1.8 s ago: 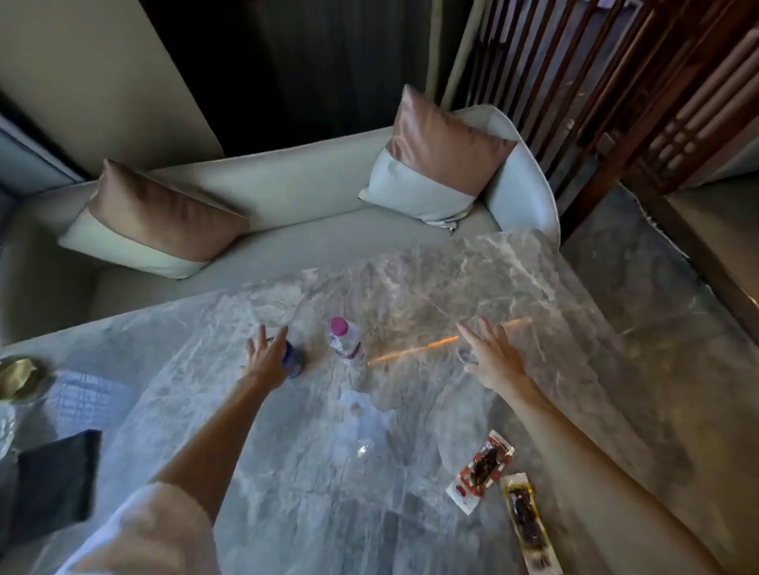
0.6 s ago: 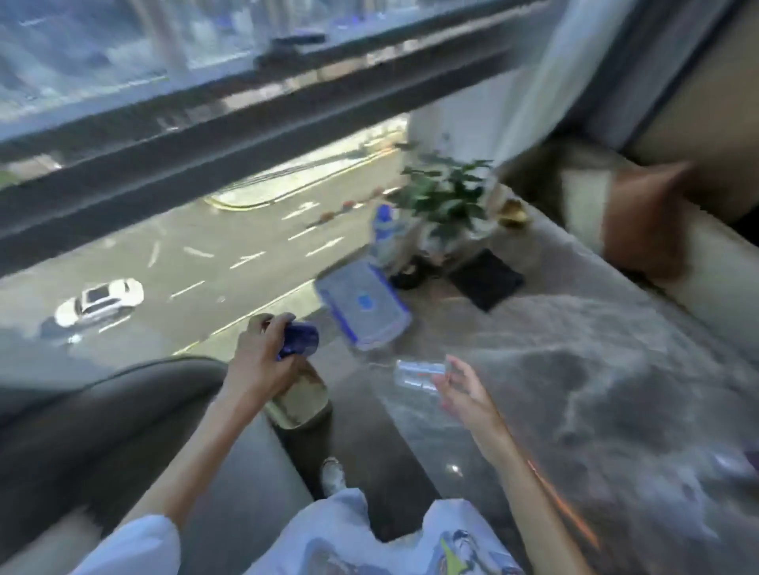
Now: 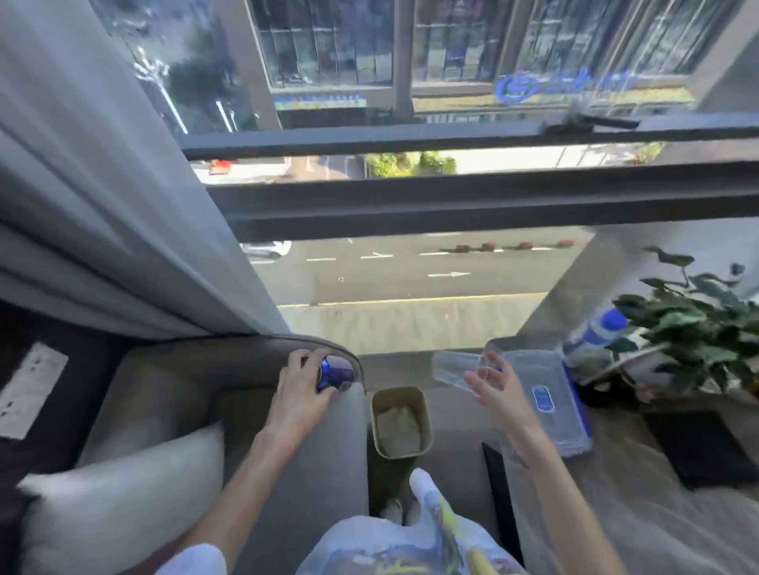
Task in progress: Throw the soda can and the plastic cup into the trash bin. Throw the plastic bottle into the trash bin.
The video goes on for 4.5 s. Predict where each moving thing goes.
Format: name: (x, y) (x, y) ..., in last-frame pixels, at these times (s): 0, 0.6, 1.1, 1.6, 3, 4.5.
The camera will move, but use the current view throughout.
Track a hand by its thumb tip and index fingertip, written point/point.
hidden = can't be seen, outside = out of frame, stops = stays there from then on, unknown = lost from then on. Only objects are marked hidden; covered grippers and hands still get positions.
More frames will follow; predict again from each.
blue soda can: (332, 372) (370, 425) (393, 427) (390, 418) stops
clear plastic cup: (460, 370) (428, 392) (411, 417) hidden hidden hidden
left hand: (335, 388)/(329, 353) (371, 404)/(360, 414) (384, 409)/(392, 425) (392, 422)/(383, 411) outside outside
right hand: (464, 375)/(480, 353) (431, 395)/(441, 400) (411, 417)/(416, 427) (408, 434)/(418, 417) outside outside

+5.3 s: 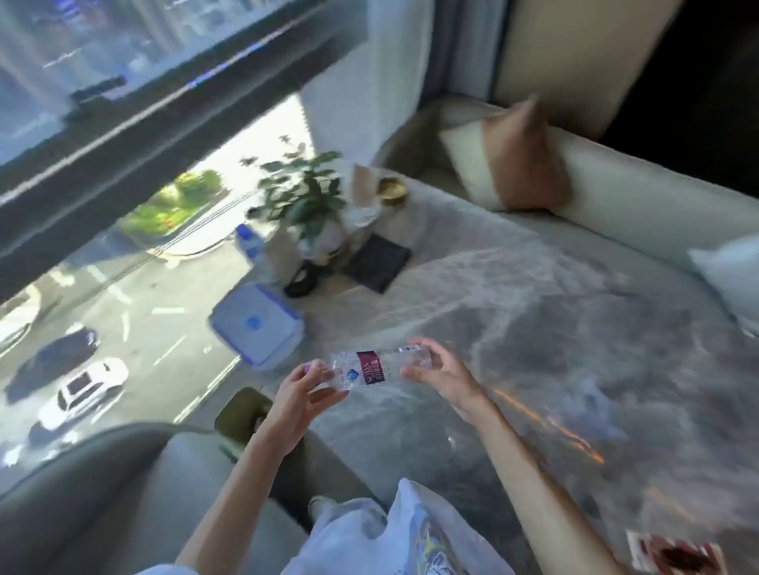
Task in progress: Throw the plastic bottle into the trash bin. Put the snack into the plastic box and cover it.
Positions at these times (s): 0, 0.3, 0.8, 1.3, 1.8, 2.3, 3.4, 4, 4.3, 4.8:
clear plastic bottle with magenta cap and label: (372, 366) (211, 404) (104, 451) (117, 414) (233, 424) (257, 424) stops
left hand: (320, 363)/(330, 369) (151, 437)/(165, 432) (25, 501)/(61, 487) (41, 456)/(69, 448) (197, 435)/(196, 429) (236, 428)/(232, 423) (191, 466)/(182, 456) (344, 367)/(340, 360) (459, 395)/(454, 383) (417, 361)/(415, 354)
right hand: (400, 376)/(407, 346) (234, 401)/(234, 367) (101, 444)/(111, 407) (111, 400)/(117, 373) (236, 419)/(240, 404) (258, 428)/(253, 415) (199, 442)/(216, 419) (448, 392)/(457, 379) (596, 482)/(606, 474) (540, 476)/(550, 474)

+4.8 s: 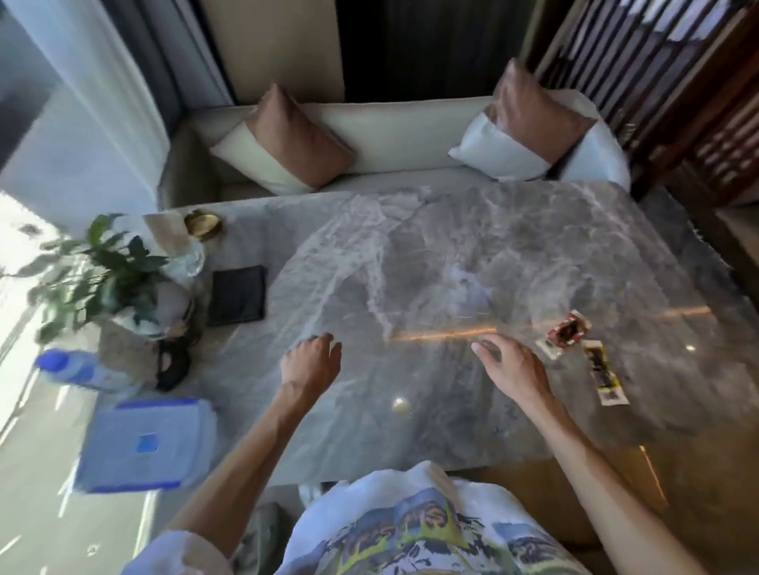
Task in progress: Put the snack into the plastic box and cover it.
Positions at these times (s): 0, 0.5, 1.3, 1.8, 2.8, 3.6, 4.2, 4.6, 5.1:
clear plastic box with blue latches: (148, 446) (148, 446) (328, 418) (448, 412) (447, 411) (446, 405) (422, 402) (417, 412) (419, 410)
clear plastic lid with blue sticker: (147, 443) (147, 443) (328, 414) (449, 408) (448, 407) (549, 401) (503, 399) (492, 401) (493, 401)
left hand: (339, 341)/(333, 339) (73, 464)/(67, 465) (275, 446)/(269, 427) (427, 410)/(421, 397) (417, 417)/(415, 411) (422, 366)/(419, 352) (383, 419)/(377, 394) (384, 436)/(371, 408) (393, 433)/(369, 401)
right hand: (476, 346)/(480, 340) (213, 416)/(233, 388) (364, 406)/(364, 400) (490, 415)/(484, 416) (496, 393)/(490, 398) (583, 406)/(580, 400) (533, 399)/(533, 394) (520, 396)/(525, 394) (517, 417)/(514, 383)

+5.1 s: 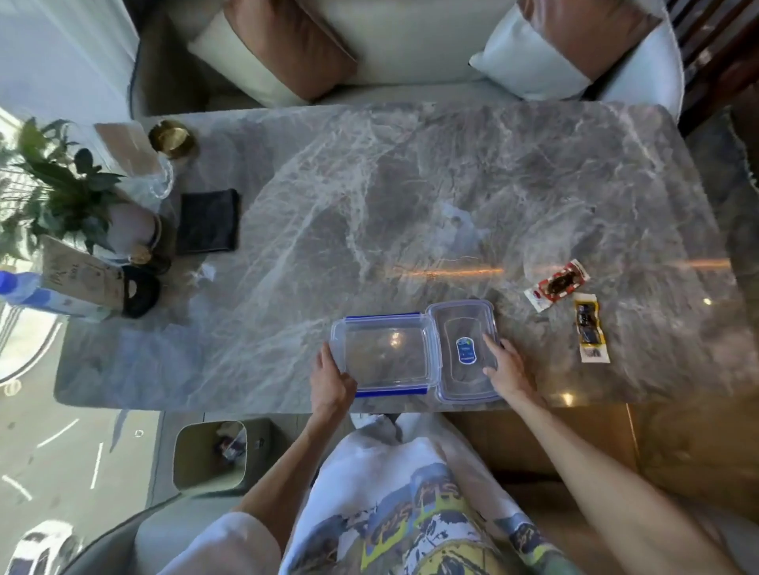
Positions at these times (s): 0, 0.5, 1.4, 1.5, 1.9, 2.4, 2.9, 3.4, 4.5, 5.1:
yellow snack packet: (589, 327) (587, 326) (569, 277) (559, 281) (548, 290) (525, 305) (392, 332) (380, 346) (398, 352) (388, 355)
red snack packet: (557, 285) (557, 285) (564, 291) (555, 296) (562, 310) (546, 328) (401, 341) (377, 357) hidden hidden
left hand: (349, 377)/(329, 343) (494, 300)/(497, 294) (580, 276)/(573, 275) (577, 277)/(568, 283) (574, 302)/(564, 287) (552, 321)/(553, 313) (373, 362)/(375, 341) (340, 350)/(356, 340) (367, 350)/(363, 333) (446, 318)/(447, 309)
right hand: (485, 368)/(488, 334) (608, 326)/(607, 320) (581, 289)/(583, 283) (579, 288)/(571, 283) (583, 297)/(574, 287) (562, 309)/(559, 299) (433, 330)/(431, 316) (413, 331)/(404, 341) (414, 351)/(410, 344) (491, 419)/(487, 422)

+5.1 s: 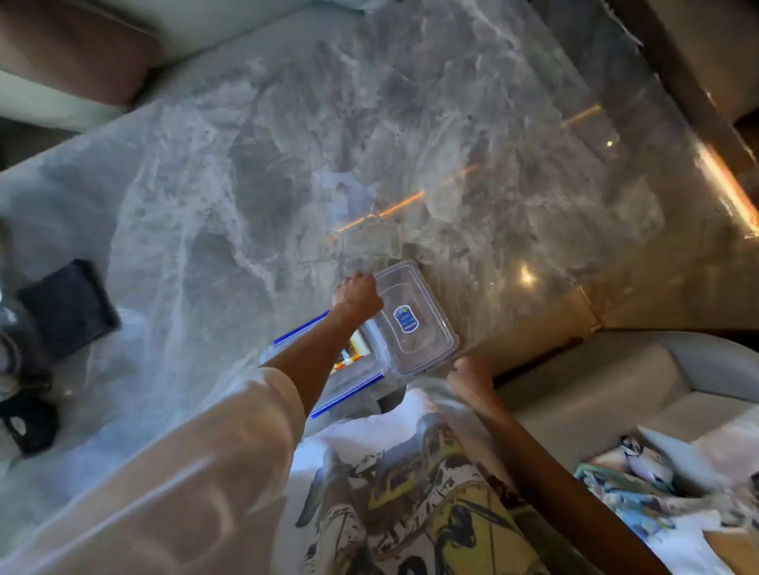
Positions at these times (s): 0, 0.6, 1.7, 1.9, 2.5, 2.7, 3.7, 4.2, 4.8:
clear plastic lid with blue sticker: (406, 319) (440, 296) (325, 357) (328, 359) (324, 361) (326, 360) (324, 360) (320, 365) (316, 366)
left hand: (371, 299)/(369, 287) (398, 267)/(383, 261) (278, 398)/(258, 388) (280, 400)/(262, 391) (312, 338)/(295, 310) (319, 340)/(306, 321) (330, 396)/(314, 348) (333, 416)/(312, 353) (324, 406)/(299, 353)
right hand: (452, 373)/(451, 375) (474, 331)/(471, 328) (369, 336)/(367, 322) (370, 342)/(372, 325) (355, 357)/(316, 333) (353, 358)/(313, 334) (359, 371)/(363, 373) (355, 407)/(342, 340) (337, 396)/(322, 337)

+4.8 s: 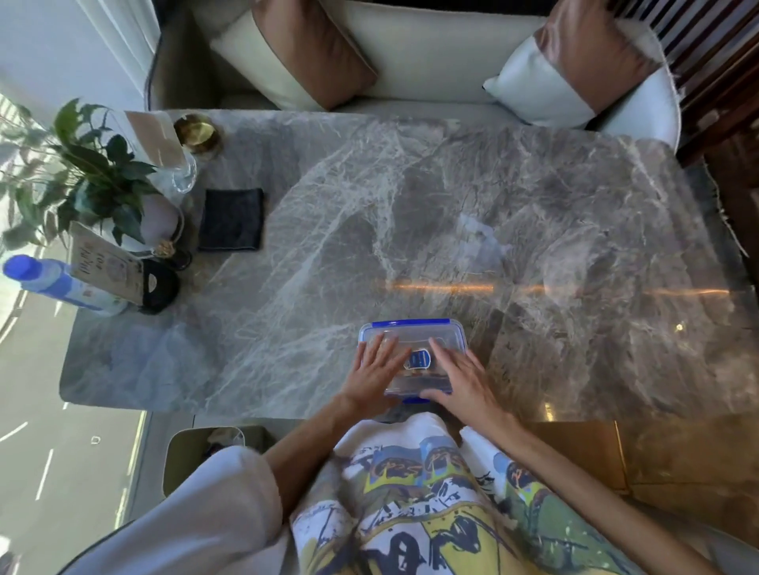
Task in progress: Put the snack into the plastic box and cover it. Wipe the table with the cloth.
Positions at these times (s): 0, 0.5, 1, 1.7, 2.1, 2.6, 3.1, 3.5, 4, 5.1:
clear plastic box with blue latches: (414, 362) (400, 368) (258, 376) (135, 358) (128, 356) (120, 354) stops
clear plastic lid with blue sticker: (416, 358) (401, 362) (256, 371) (130, 355) (121, 351) stops
yellow snack packet: (415, 363) (403, 367) (253, 375) (109, 356) (107, 353) (127, 352) (127, 352) hidden hidden hidden
black folded cloth: (230, 219) (230, 219) (230, 219) (230, 219) (230, 219) (230, 219) (230, 219) (230, 219) (230, 219) (430, 208)
left hand: (402, 397)/(406, 341) (362, 364)/(353, 363) (245, 395)/(235, 398) (99, 380)/(95, 389) (93, 360)/(40, 351) (133, 376)/(97, 349) (215, 291)/(210, 283) (203, 198)/(196, 206) (209, 229)/(204, 216) (428, 271)/(441, 248)
right hand: (421, 392)/(434, 336) (438, 370)/(440, 368) (296, 363)/(301, 356) (158, 350)/(174, 338) (146, 352)/(178, 306) (158, 377)/(151, 326) (297, 278)/(301, 246) (274, 204)/(273, 175) (244, 236)/(242, 211) (469, 188)/(441, 200)

